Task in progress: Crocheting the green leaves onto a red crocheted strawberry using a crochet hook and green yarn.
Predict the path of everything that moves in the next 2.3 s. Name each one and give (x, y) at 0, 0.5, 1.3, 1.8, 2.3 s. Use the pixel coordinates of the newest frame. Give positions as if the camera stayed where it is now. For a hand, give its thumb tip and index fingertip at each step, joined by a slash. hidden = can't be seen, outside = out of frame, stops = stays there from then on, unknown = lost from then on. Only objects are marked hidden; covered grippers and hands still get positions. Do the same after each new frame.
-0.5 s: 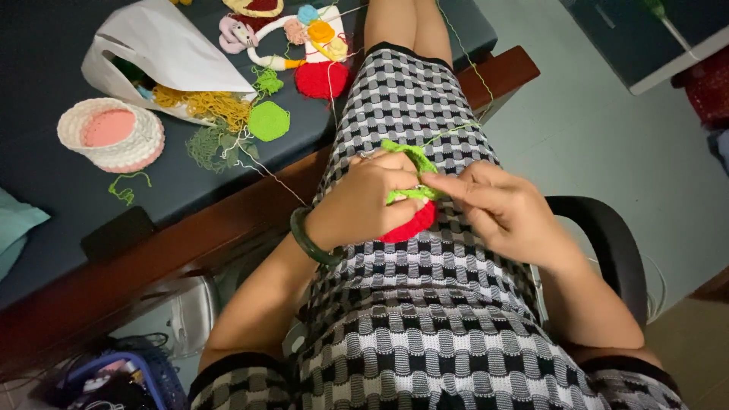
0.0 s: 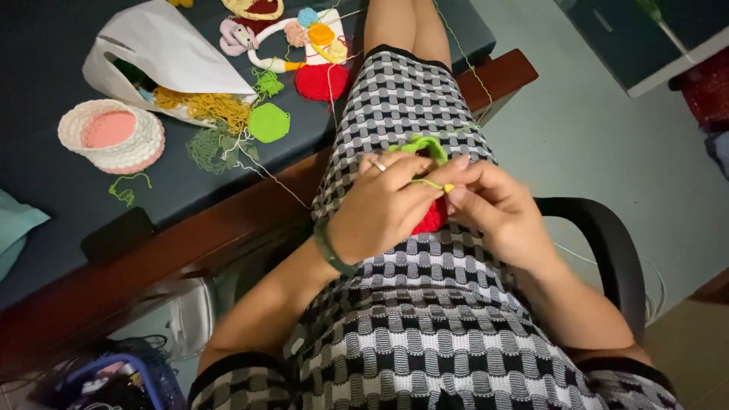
left hand: (433, 196)/(440, 185) (419, 191)/(430, 150) (434, 203)/(449, 167) (427, 186)/(427, 169) (427, 199)/(439, 173)
right hand: (455, 189)/(442, 180) (460, 187)/(451, 181) (472, 198)/(444, 179) (458, 186)/(458, 169) (485, 186)/(465, 185)

